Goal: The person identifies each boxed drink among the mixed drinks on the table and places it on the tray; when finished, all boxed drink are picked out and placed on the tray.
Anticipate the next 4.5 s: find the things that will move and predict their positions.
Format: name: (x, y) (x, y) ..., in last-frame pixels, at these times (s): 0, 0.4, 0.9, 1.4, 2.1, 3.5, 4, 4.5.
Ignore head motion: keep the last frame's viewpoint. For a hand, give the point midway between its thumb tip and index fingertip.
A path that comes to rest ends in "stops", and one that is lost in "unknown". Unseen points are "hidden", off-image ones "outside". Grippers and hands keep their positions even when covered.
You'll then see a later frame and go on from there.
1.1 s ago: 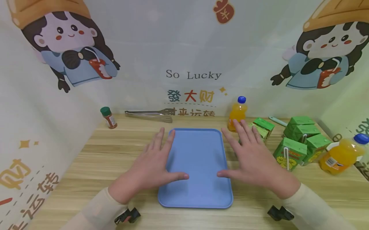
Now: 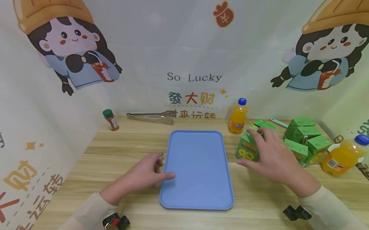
left hand: (166, 159) (165, 162) (165, 166) stops
right hand: (235, 142) (238, 143) (241, 142) (243, 140) (241, 142) (238, 143) stops

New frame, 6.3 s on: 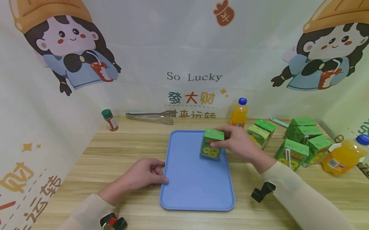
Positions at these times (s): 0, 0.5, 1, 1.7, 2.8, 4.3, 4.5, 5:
green drink carton with yellow flowers: (212, 144) (197, 139) (189, 134) (183, 132) (180, 132) stops
right hand: (204, 136) (191, 131) (183, 127) (177, 125) (174, 125) (192, 126) (198, 130) (209, 136)

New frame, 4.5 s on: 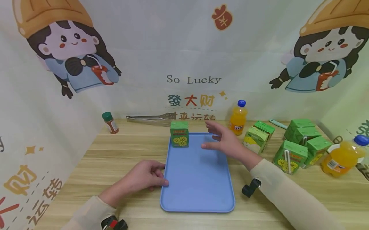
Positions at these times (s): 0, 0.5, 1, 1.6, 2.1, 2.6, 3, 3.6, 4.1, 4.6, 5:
right hand: (197, 131) (208, 138) (222, 145) (232, 148) (238, 145) (240, 140) (245, 140) (245, 139) (245, 139) (244, 135) (243, 135)

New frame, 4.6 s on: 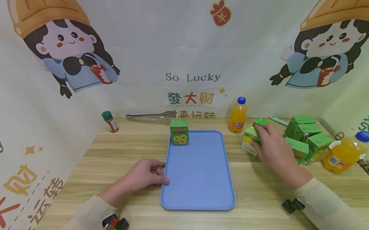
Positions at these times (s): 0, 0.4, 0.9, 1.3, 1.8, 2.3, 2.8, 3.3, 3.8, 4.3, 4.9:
light green and white juice carton: (251, 140) (251, 141) (251, 142) (251, 142) (251, 142) (251, 142) (252, 142) (251, 142) (249, 141) (240, 139) (226, 139)
right hand: (244, 133) (243, 133) (241, 134) (242, 134) (243, 135) (243, 135) (243, 134) (243, 134) (242, 132) (233, 131) (220, 131)

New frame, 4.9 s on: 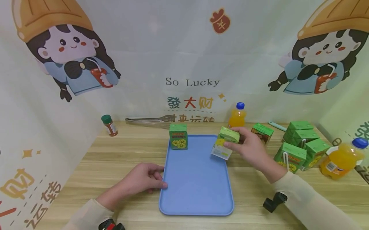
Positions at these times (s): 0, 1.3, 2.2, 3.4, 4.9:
light green and white juice carton: (225, 144) (197, 147) (181, 149) (178, 149) (178, 149)
right hand: (219, 135) (190, 139) (174, 142) (172, 141) (172, 136)

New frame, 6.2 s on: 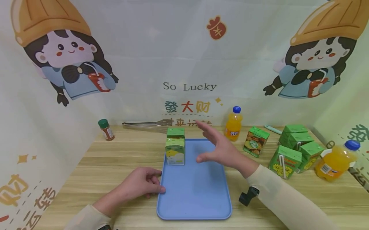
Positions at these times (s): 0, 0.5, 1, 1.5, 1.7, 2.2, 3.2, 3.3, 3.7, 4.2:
green drink carton with brown picture: (255, 142) (255, 142) (255, 142) (255, 142) (255, 142) (255, 142) (249, 142) (249, 142) (247, 143) (245, 143)
right hand: (190, 136) (200, 138) (214, 139) (225, 132) (229, 132) (235, 132) (242, 133) (241, 133) (238, 133) (234, 134)

